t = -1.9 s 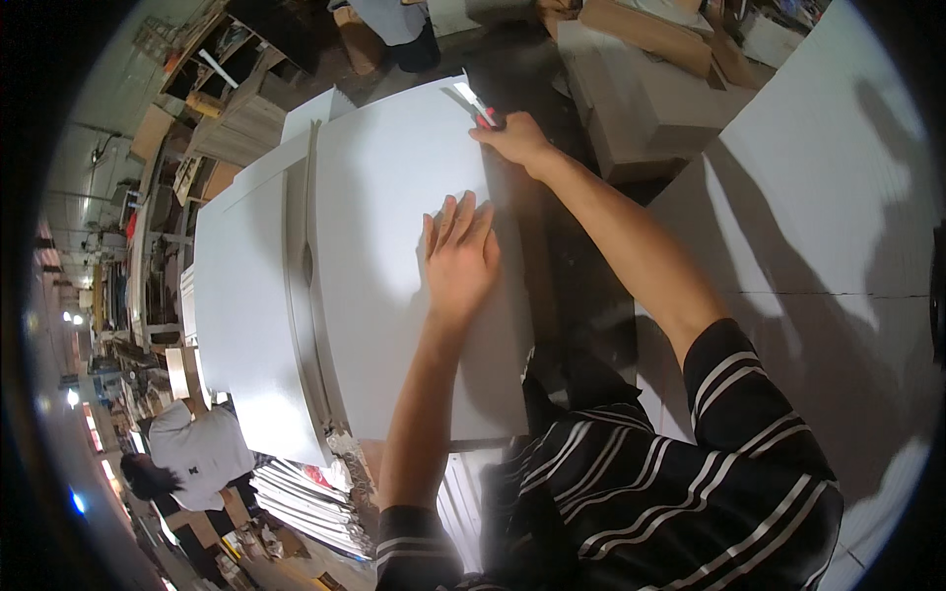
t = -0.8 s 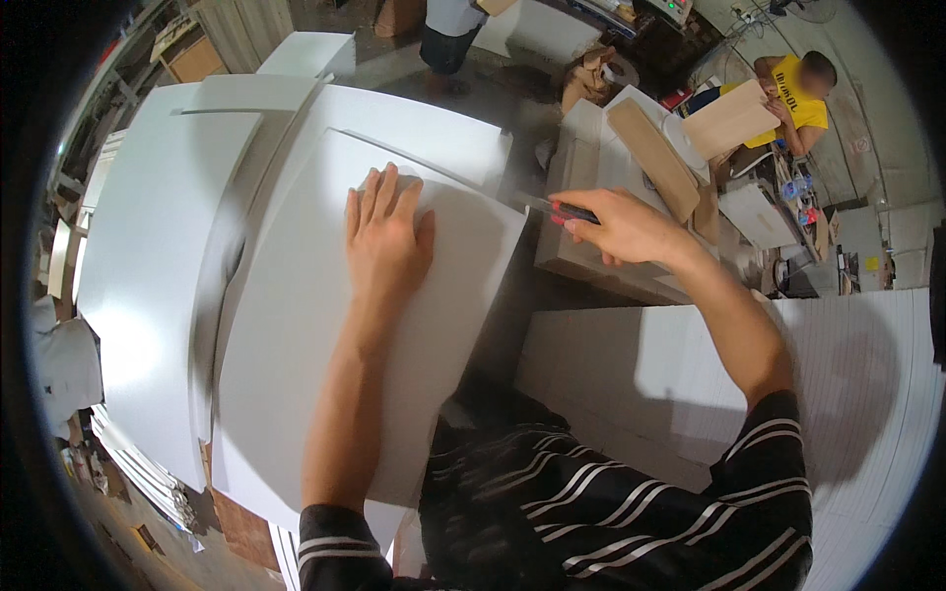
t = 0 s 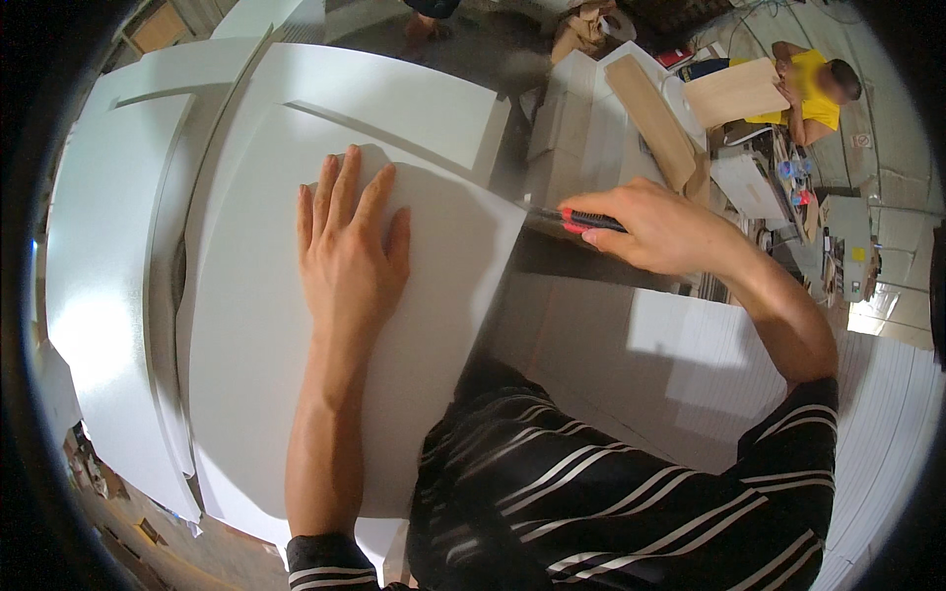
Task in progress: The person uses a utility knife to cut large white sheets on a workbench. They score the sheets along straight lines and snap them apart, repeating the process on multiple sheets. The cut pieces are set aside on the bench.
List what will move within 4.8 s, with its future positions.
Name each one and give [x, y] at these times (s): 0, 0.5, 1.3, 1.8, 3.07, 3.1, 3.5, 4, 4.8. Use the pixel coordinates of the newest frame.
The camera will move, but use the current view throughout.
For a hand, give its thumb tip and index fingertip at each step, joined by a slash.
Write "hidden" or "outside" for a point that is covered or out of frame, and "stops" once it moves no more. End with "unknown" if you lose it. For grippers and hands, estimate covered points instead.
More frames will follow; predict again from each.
red and black utility knife: [578, 220] [572, 216] [546, 259] [534, 261] [504, 343] [525, 304] [530, 222] [451, 455] [469, 402]
white panel with a curved notch: [344, 303] [344, 303] [344, 303] [344, 303] [344, 303] [344, 303] [344, 303] [344, 303] [330, 343]
left hand: [393, 211]/[387, 168] [387, 211]/[384, 168] [388, 204]/[380, 165] [389, 199]/[385, 157] [380, 194]/[381, 162] [379, 194]/[380, 163] [381, 193]/[382, 164] [379, 187]/[381, 158] [311, 215]/[264, 173]
right hand: [589, 235]/[569, 212] [579, 234]/[560, 205] [532, 234]/[526, 234] [534, 223]/[536, 181] [496, 342]/[489, 309] [514, 301]/[514, 263] [521, 219]/[517, 181] [439, 439]/[414, 436] [457, 392]/[459, 362]

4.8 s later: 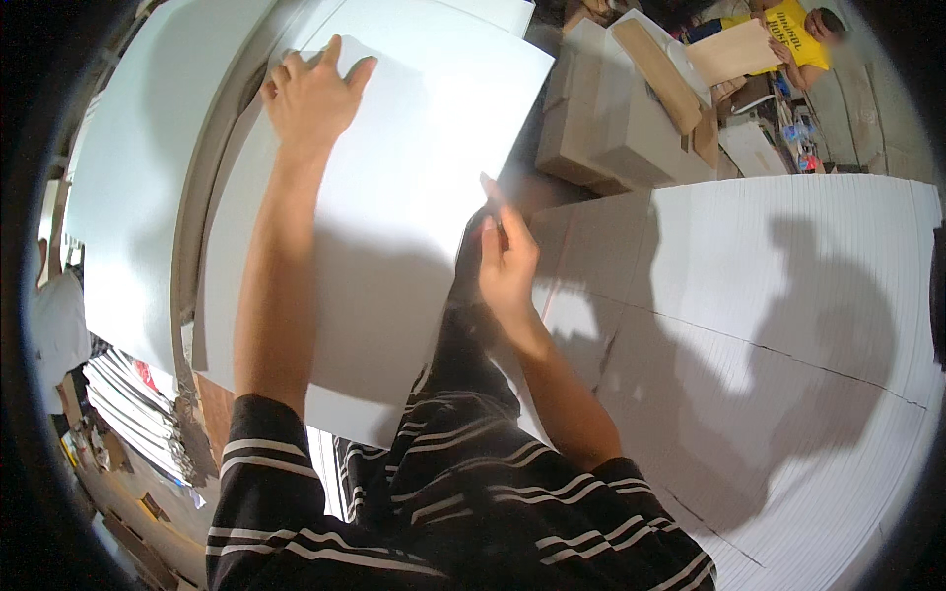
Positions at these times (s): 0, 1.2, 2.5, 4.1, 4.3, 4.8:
red and black utility knife: [498, 233] [508, 237] [513, 214] [442, 445] [469, 314] [442, 377]
white panel with a curved notch: [362, 199] [350, 234] stops
left hand: [370, 69]/[336, 39] [405, 45]/[394, 18] [398, 42]/[391, 17] [376, 25]/[367, 5] [376, 27]/[368, 6] [383, 29]/[375, 7]
right hand: [487, 225]/[491, 187] [502, 245]/[494, 209] [500, 219]/[501, 178] [423, 460]/[389, 443] [458, 319]/[442, 286] [416, 379]/[397, 358]

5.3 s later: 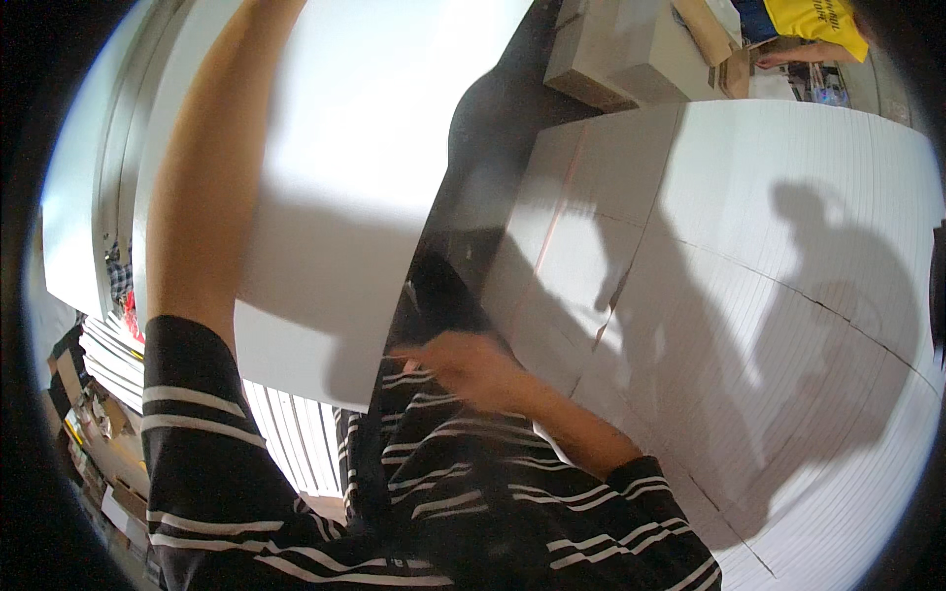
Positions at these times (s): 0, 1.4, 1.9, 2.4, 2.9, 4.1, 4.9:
red and black utility knife: [440, 359] [490, 147] [502, 172] [507, 190] [498, 87] [474, 116] [512, 191]
right hand: [427, 365]/[394, 347] [462, 155]/[419, 126] [449, 182]/[397, 168] [457, 212]/[405, 207] [492, 100]/[494, 49] [471, 114]/[429, 62] [449, 218]/[389, 200]

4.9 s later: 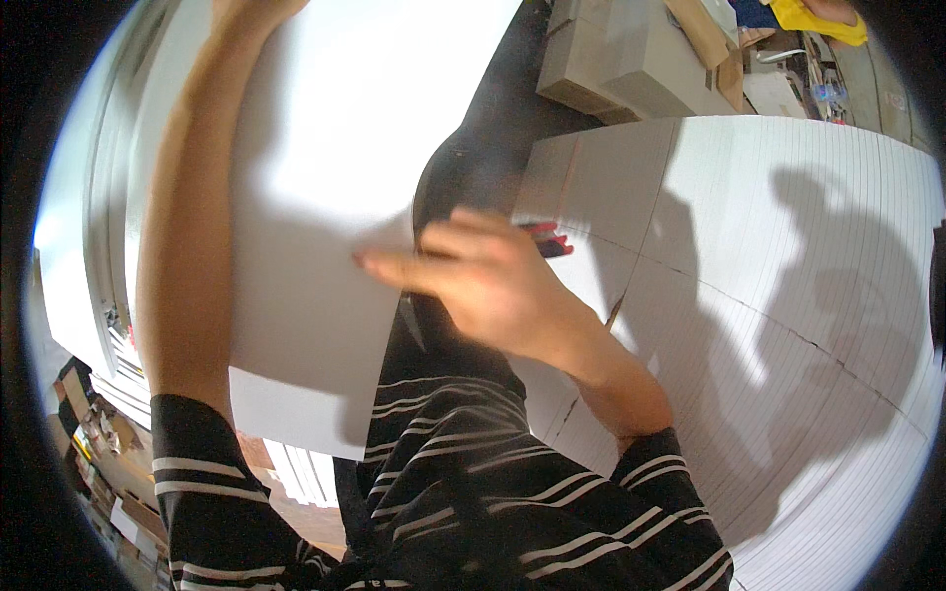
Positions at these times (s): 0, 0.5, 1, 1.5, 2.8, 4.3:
red and black utility knife: [495, 247] [424, 226] [486, 138] [540, 71] [628, 438] [418, 415]
white panel with a curved notch: [288, 160] [282, 160] [267, 174] [247, 276] [382, 261] [318, 215]
left hand: outside [315, 12]/outside [362, 346]/[351, 294] [318, 455]/[299, 434] unknown
right hand: [433, 275]/[371, 266] [382, 223]/[394, 234] [436, 79]/[438, 113] [513, 36]/[555, 3] [647, 410]/[646, 401] [424, 414]/[411, 397]

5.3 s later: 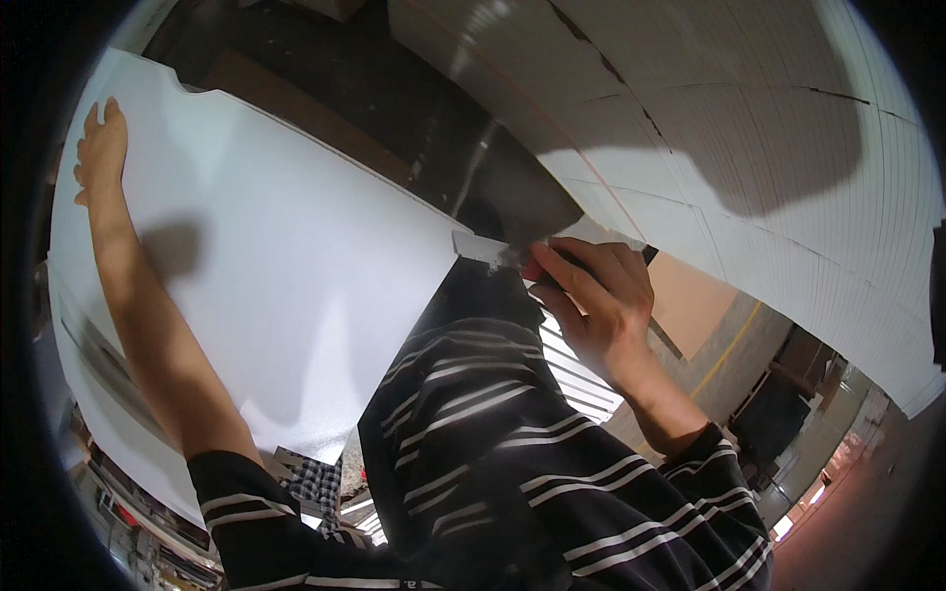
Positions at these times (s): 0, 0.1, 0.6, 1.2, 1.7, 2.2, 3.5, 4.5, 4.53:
red and black utility knife: [538, 264] [539, 264] [539, 256] [521, 233] [537, 247] [532, 232] [529, 115] [572, 247] [574, 249]
right hand: [540, 288]/[537, 248] [540, 288]/[538, 248] [545, 271]/[541, 242] [527, 246]/[523, 215] [529, 263]/[526, 231] [528, 249]/[524, 219] [519, 128]/[500, 105] [578, 181]/[553, 249] [577, 184]/[555, 252]

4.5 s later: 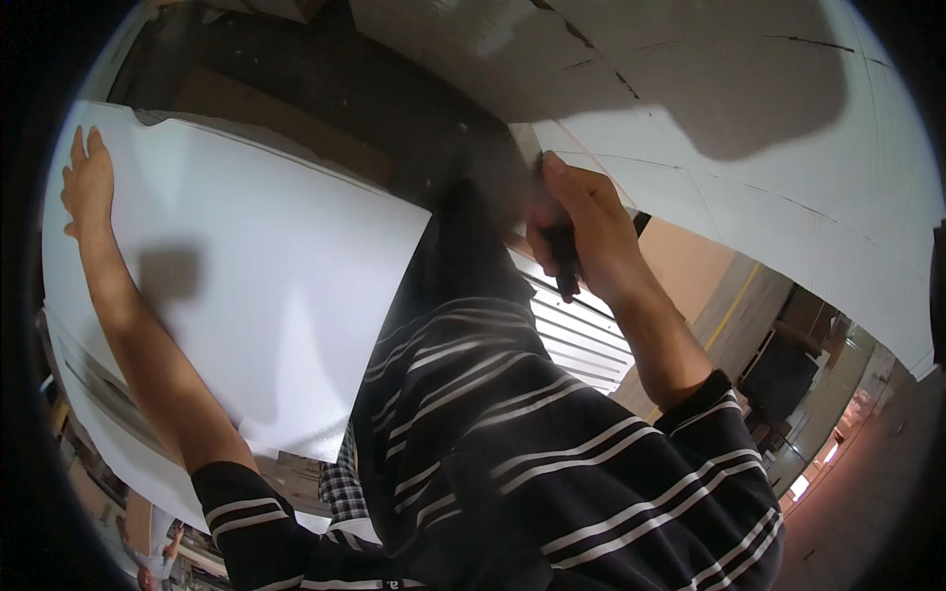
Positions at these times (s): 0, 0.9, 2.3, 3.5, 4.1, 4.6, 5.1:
red and black utility knife: [553, 222] [483, 211] [469, 197] [458, 175] [587, 143] [498, 214] [470, 195]
right hand: [548, 152]/[534, 227] [484, 237]/[452, 217] [462, 216]/[426, 198] [447, 194]/[409, 177] [577, 172]/[565, 117] [512, 234]/[480, 202] [485, 209]/[449, 186]

